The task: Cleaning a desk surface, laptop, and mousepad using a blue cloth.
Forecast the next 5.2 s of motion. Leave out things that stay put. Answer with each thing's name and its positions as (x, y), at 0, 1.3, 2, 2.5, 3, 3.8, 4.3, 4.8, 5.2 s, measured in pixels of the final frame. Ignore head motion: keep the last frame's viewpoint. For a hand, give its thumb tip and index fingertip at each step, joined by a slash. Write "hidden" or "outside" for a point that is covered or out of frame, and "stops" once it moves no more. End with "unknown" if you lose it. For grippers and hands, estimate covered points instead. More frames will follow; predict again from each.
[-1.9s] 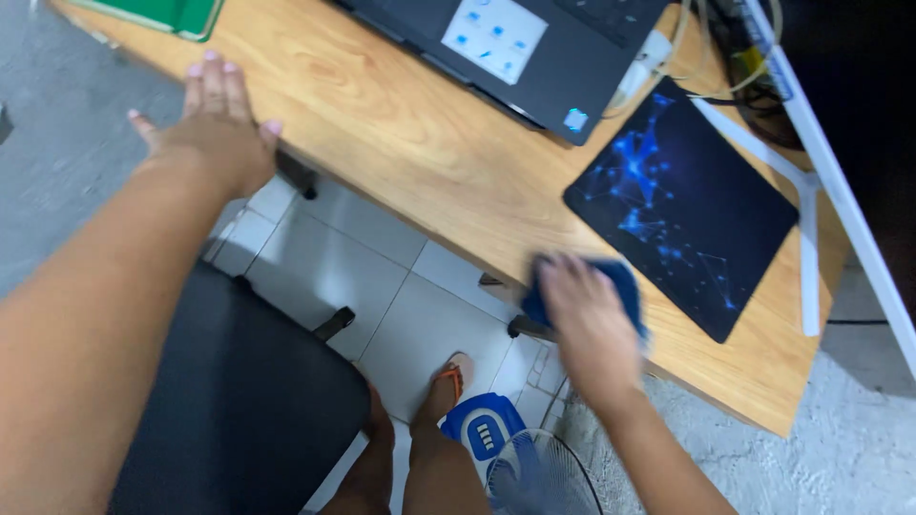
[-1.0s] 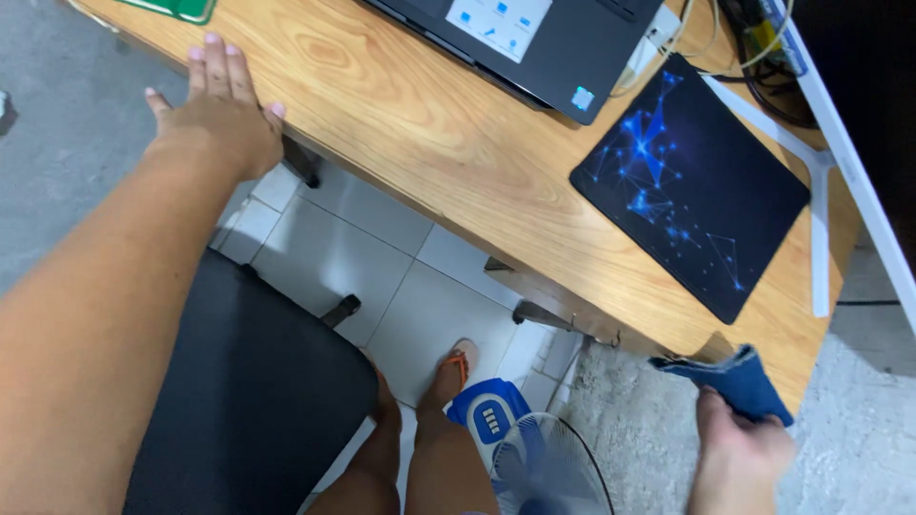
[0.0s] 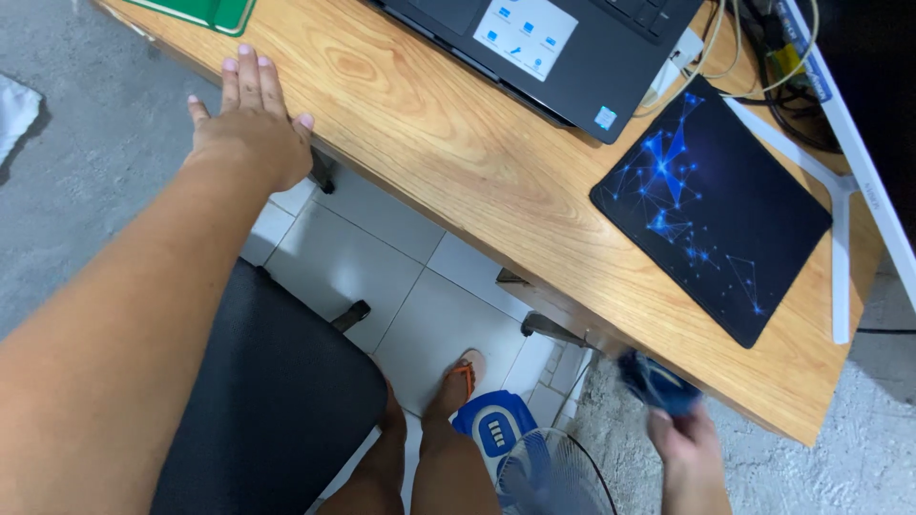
dark blue cloth: (658, 383) (540, 293) (545, 302) (533, 290) (537, 292) (716, 349) (505, 194) (698, 330) (492, 190)
left hand: (300, 112)/(264, 57) (297, 109)/(261, 55) (295, 102)/(258, 48) (292, 107)/(256, 55) (288, 103)/(249, 50) (287, 99)/(250, 44) (287, 108)/(245, 55) (291, 119)/(250, 67) (285, 118)/(240, 67)
right hand: (693, 395)/(686, 385) (583, 291)/(579, 278) (592, 323)/(594, 314) (576, 305)/(571, 291) (584, 303)/(575, 283) (689, 362)/(702, 332) (469, 213)/(463, 187) (673, 338)/(678, 304) (458, 223)/(448, 205)

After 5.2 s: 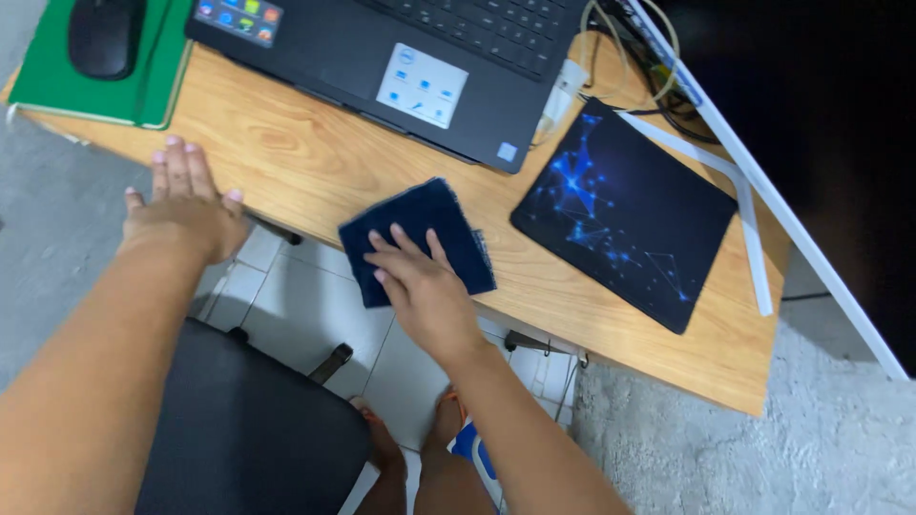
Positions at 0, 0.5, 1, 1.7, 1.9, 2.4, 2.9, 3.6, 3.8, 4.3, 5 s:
dark blue cloth: (415, 243) (723, 379) (714, 385) (429, 231) (510, 312) (420, 219) (501, 301) (563, 335) (461, 285) (480, 300) (454, 287)
left hand: (233, 188)/(191, 147) (240, 186)/(200, 146) (247, 187)/(209, 144) (239, 184)/(201, 138) (239, 181)/(202, 136) (242, 182)/(207, 138) (243, 187)/(210, 146) (243, 185)/(203, 141) (241, 183)/(206, 140) (240, 176)/(207, 132) (250, 169)/(217, 126)
right hand: (385, 275)/(375, 260) (706, 388)/(703, 371) (707, 380)/(705, 381) (373, 274)/(379, 225) (469, 336)/(466, 292) (373, 246)/(370, 199) (469, 342)/(465, 287) (532, 347)/(534, 321) (422, 296)/(419, 270) (441, 299)/(447, 281) (419, 282)/(429, 270)

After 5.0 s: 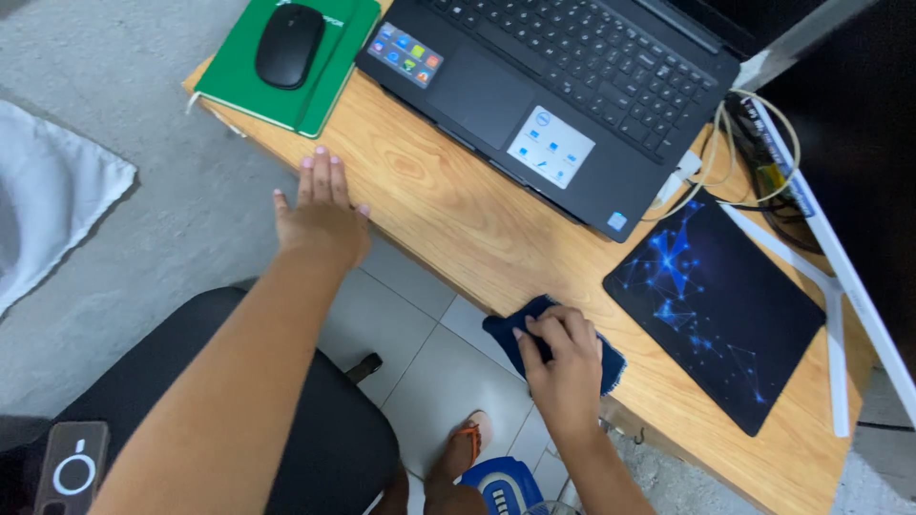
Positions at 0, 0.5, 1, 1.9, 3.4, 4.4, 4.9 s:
dark blue cloth: (554, 343) (457, 261) (516, 313) (691, 427) (555, 324) (623, 388) (638, 412)
left hand: (360, 202)/(335, 157) (357, 198)/(332, 157) (360, 199)/(333, 153) (365, 199)/(336, 151) (361, 204)/(332, 160) (358, 212)/(334, 168) (356, 224)/(327, 179)
right hand: (518, 334)/(529, 324) (416, 251)/(424, 246) (478, 306)/(486, 295) (661, 434)/(673, 421) (513, 351)/(532, 290) (588, 379)/(602, 347) (594, 439)/(604, 388)

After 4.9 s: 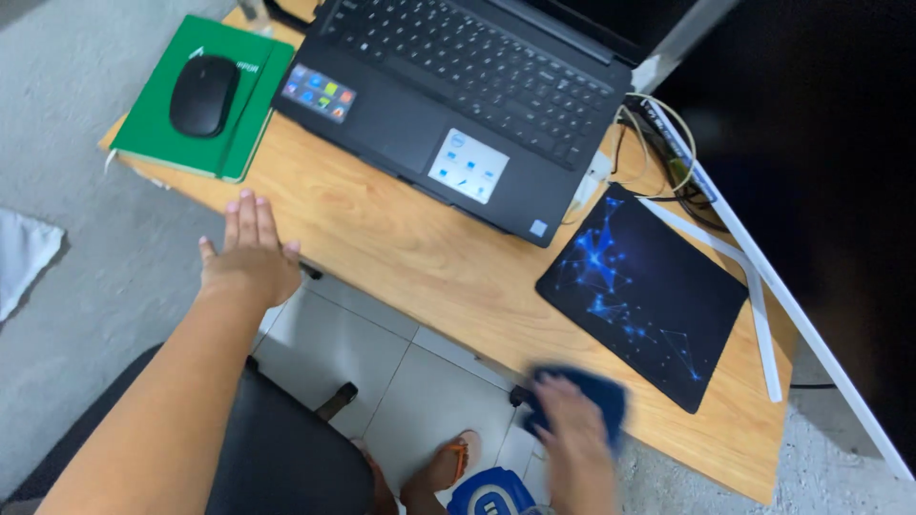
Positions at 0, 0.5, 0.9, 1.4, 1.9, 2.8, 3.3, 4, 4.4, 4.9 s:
dark blue cloth: (575, 406) (706, 448) (753, 444) (768, 449) (789, 450) (796, 453) (783, 496) (577, 378) (594, 383) (504, 330)
left hand: (290, 241)/(259, 198) (356, 271)/(283, 236) (419, 298)/(314, 256) (418, 306)/(317, 266) (411, 315)/(310, 268) (418, 318)/(313, 271) (434, 315)/(329, 266) (439, 302)/(327, 252) stops
right hand: (538, 436)/(543, 385) (687, 438)/(711, 416) (728, 428)/(754, 410) (746, 444)/(774, 423) (765, 441)/(782, 418) (766, 445)/(785, 421) (760, 484)/(776, 467) (531, 377)/(542, 341) (550, 409)/(554, 361) (460, 344)/(464, 299)

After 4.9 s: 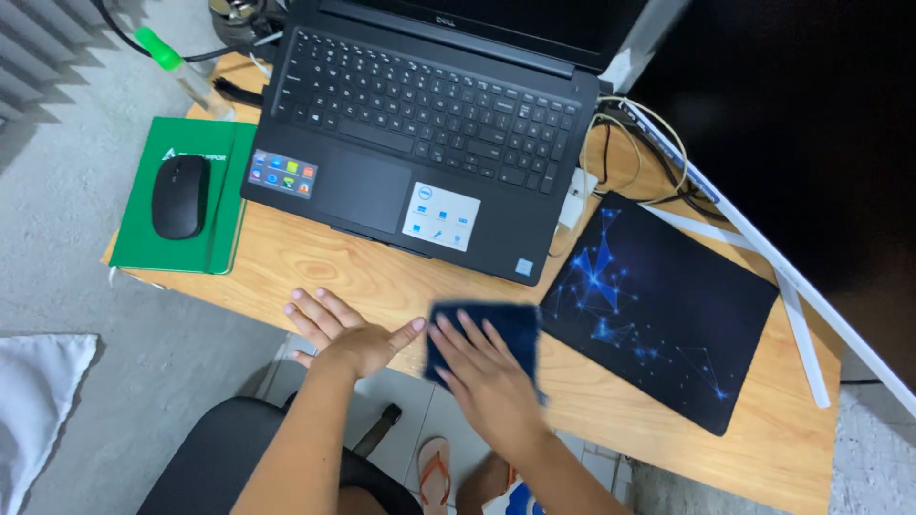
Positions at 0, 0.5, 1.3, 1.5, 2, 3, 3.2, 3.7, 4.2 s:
dark blue cloth: (484, 349) (522, 380) (530, 348) (469, 324) (521, 366) (483, 339) (528, 376) (490, 354) (622, 431)
right hand: (443, 368)/(439, 325) (484, 411)/(480, 363) (492, 374)/(488, 331) (430, 349)/(425, 307) (493, 398)/(480, 358) (450, 366)/(443, 321) (500, 412)/(488, 369) (459, 381)/(450, 336) (595, 472)/(578, 426)

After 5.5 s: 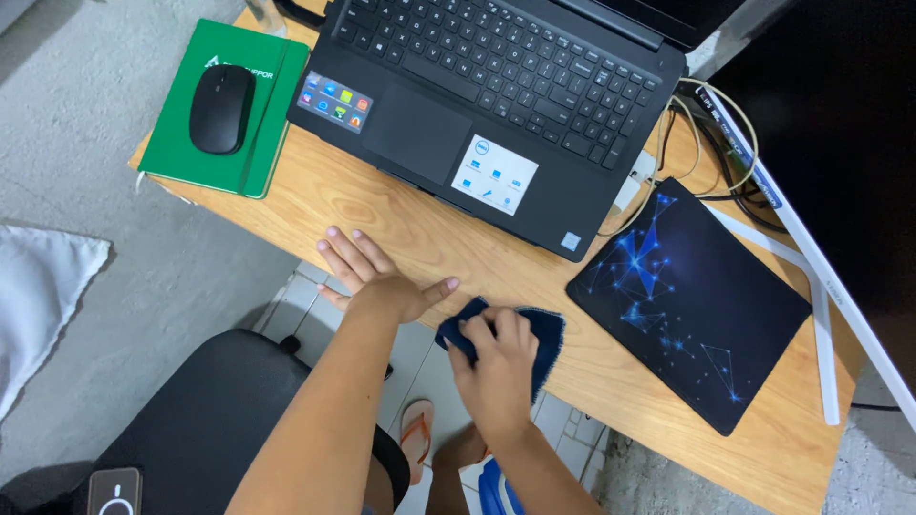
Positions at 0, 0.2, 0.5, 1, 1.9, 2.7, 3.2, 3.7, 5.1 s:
dark blue cloth: (502, 343) (528, 358) (500, 344) (601, 398) (649, 430) (804, 488) (811, 477) (798, 492) (770, 475)
right hand: (455, 347)/(464, 330) (480, 367)/(489, 346) (454, 347)/(466, 330) (558, 413)/(571, 387) (606, 454)/(613, 407) (774, 464)/(801, 439) (784, 451)/(813, 426) (770, 469)/(797, 444) (733, 452)/(761, 426)

